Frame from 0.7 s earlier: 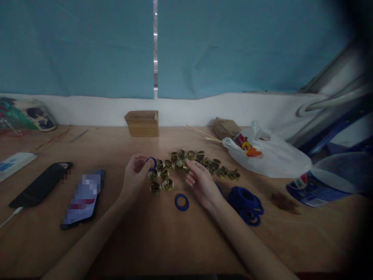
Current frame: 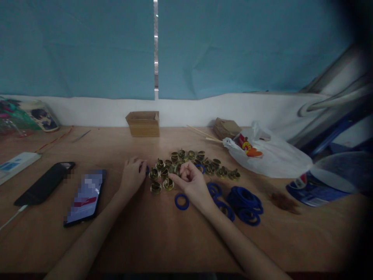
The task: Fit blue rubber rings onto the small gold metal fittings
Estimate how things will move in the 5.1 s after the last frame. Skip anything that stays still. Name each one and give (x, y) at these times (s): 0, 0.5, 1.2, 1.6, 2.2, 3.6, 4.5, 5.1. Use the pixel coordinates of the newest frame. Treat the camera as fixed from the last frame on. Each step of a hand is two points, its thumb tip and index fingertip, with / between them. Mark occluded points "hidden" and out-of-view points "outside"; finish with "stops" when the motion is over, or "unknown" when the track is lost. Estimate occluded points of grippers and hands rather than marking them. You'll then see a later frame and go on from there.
blue rubber ring: (147, 170) (144, 169) (144, 169) (144, 169) (144, 169) (144, 169) (144, 169) (160, 169)
gold metal fitting: (180, 170) (169, 173) (169, 176) (151, 162) (135, 161) hidden hidden hidden
blue rubber ring: (182, 201) (182, 201) (182, 201) (182, 201) (182, 201) (182, 201) (182, 201) (213, 192)
blue rubber ring: (199, 167) (199, 167) (199, 167) (198, 166) (197, 165) (252, 193) hidden hidden
left hand: (147, 162)/(149, 163) (169, 173)/(172, 167) (172, 180)/(174, 170) (158, 163)/(156, 156) (139, 160)/(135, 159) (150, 167)/(149, 168) (150, 167)/(149, 167) (156, 173)/(160, 166)
right hand: (171, 174)/(182, 174) (168, 179)/(175, 181) (172, 175)/(177, 187) (189, 160)/(192, 172) (190, 170)/(190, 171) (258, 185)/(255, 186) (210, 195)/(206, 186) (211, 196)/(208, 182)

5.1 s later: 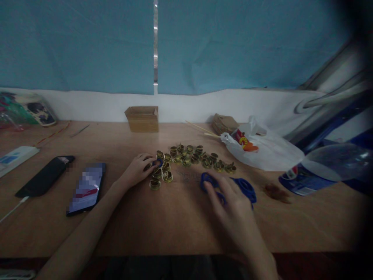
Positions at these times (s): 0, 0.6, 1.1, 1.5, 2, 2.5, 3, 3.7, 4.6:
blue rubber ring: (159, 162) (152, 155) (190, 201) (220, 201) (219, 204) (221, 216) outside outside outside
blue rubber ring: (210, 182) (237, 184) hidden hidden hidden hidden hidden hidden hidden
gold metal fitting: (155, 183) (155, 183) (155, 183) (158, 182) (156, 187) (168, 251) (178, 266) (183, 271) (182, 263)
left hand: (155, 166)/(159, 160) (152, 158)/(156, 153) (188, 204)/(195, 190) (168, 180)/(166, 176) (158, 194)/(156, 191) outside/(169, 254) outside/(177, 272) outside/(177, 269) outside/(176, 260)
right hand: (208, 185)/(206, 173) (248, 180)/(249, 173) (195, 204)/(193, 196) (211, 198)/(217, 192) (209, 200)/(214, 194) (212, 205)/(210, 198) outside outside outside/(187, 271)

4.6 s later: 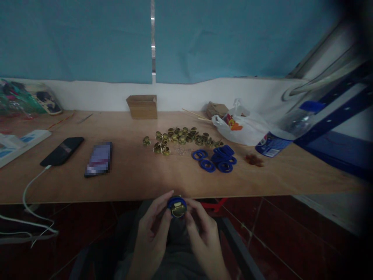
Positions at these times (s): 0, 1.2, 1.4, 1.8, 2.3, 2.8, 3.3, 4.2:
blue rubber ring: (177, 206) (177, 212) (177, 209) (174, 207) (166, 210) (163, 208) stops
gold metal fitting: (178, 208) (177, 213) (178, 210) (173, 210) (167, 207) (163, 206) stops
left hand: (170, 209)/(172, 194) (170, 214)/(175, 201) (173, 219)/(174, 201) (169, 216)/(171, 200) (170, 217)/(165, 195) (169, 217)/(162, 197) stops
right hand: (184, 213)/(181, 201) (186, 212)/(182, 218) (186, 210)/(181, 211) (182, 215)/(179, 209) (179, 218)/(175, 210) (181, 155)/(185, 150) (180, 153)/(181, 150) (178, 154)/(178, 151)

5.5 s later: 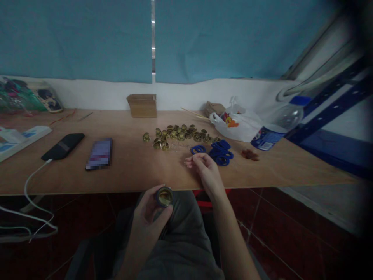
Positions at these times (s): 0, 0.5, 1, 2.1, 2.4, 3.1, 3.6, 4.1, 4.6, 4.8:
blue rubber ring: (164, 197) (165, 197) (163, 196) (162, 196) (163, 196) (164, 198) (164, 202) (168, 208) (173, 211) (173, 211)
gold metal fitting: (164, 197) (165, 197) (163, 196) (163, 196) (164, 196) (164, 198) (165, 202) (165, 209) (170, 212) (170, 212)
left hand: (170, 206)/(164, 188) (171, 205)/(165, 188) (170, 204)/(164, 187) (169, 204)/(163, 187) (169, 204)/(164, 187) (169, 205)/(164, 189) (170, 212)/(163, 191) (172, 217)/(171, 199) (175, 220)/(175, 200) (175, 219)/(175, 200)
right hand: (194, 155)/(195, 158) (184, 161)/(190, 161) (181, 161)/(188, 162) (181, 161)/(189, 161) (181, 161)/(187, 160) (177, 160)/(172, 152) (193, 199)/(191, 198) (186, 209)/(184, 206) (184, 211)/(182, 209) (184, 211)/(182, 209)

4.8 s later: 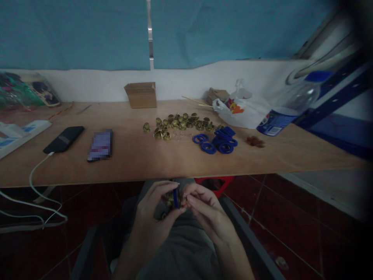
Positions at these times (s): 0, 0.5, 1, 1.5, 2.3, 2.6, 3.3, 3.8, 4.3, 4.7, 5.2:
blue rubber ring: (176, 198) (176, 199) (175, 199) (173, 202) (182, 197) (182, 197) (182, 196) (179, 194) (180, 193) (183, 190) (173, 190)
gold metal fitting: (173, 199) (173, 200) (172, 200) (170, 204) (176, 202) (177, 202) (177, 201) (176, 196) (177, 196) (174, 194) (170, 192)
left hand: (179, 205)/(178, 187) (178, 205)/(177, 188) (177, 203)/(178, 187) (178, 205)/(181, 187) (169, 204)/(182, 193) (170, 203)/(181, 195) (171, 202)/(182, 195) (173, 200)/(176, 186) (171, 202)/(178, 190) (174, 205)/(184, 193) (171, 198)/(170, 181)
right hand: (187, 198)/(186, 196) (185, 198)/(183, 198) (182, 202)/(184, 202) (179, 204)/(185, 208) (183, 211)/(181, 215) (181, 210)/(178, 212) (181, 207)/(178, 210) (181, 203)/(181, 193) (185, 202)/(184, 187) (185, 197)/(187, 184) (186, 188)/(181, 187)

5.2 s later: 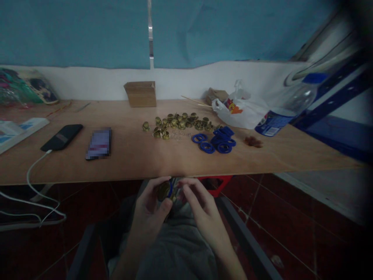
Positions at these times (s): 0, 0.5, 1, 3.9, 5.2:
blue rubber ring: (171, 188) (169, 194) (178, 175) hidden (197, 144)
gold metal fitting: (168, 191) (171, 193) (180, 173) hidden (198, 144)
left hand: (170, 196)/(169, 179) (178, 201)/(167, 183) (176, 183)/(175, 165) (178, 170)/(182, 160) (162, 122)/(164, 127)
right hand: (184, 187)/(179, 185) (178, 192)/(173, 185) (184, 174)/(179, 167) (171, 132)/(165, 131) (181, 128)/(181, 129)

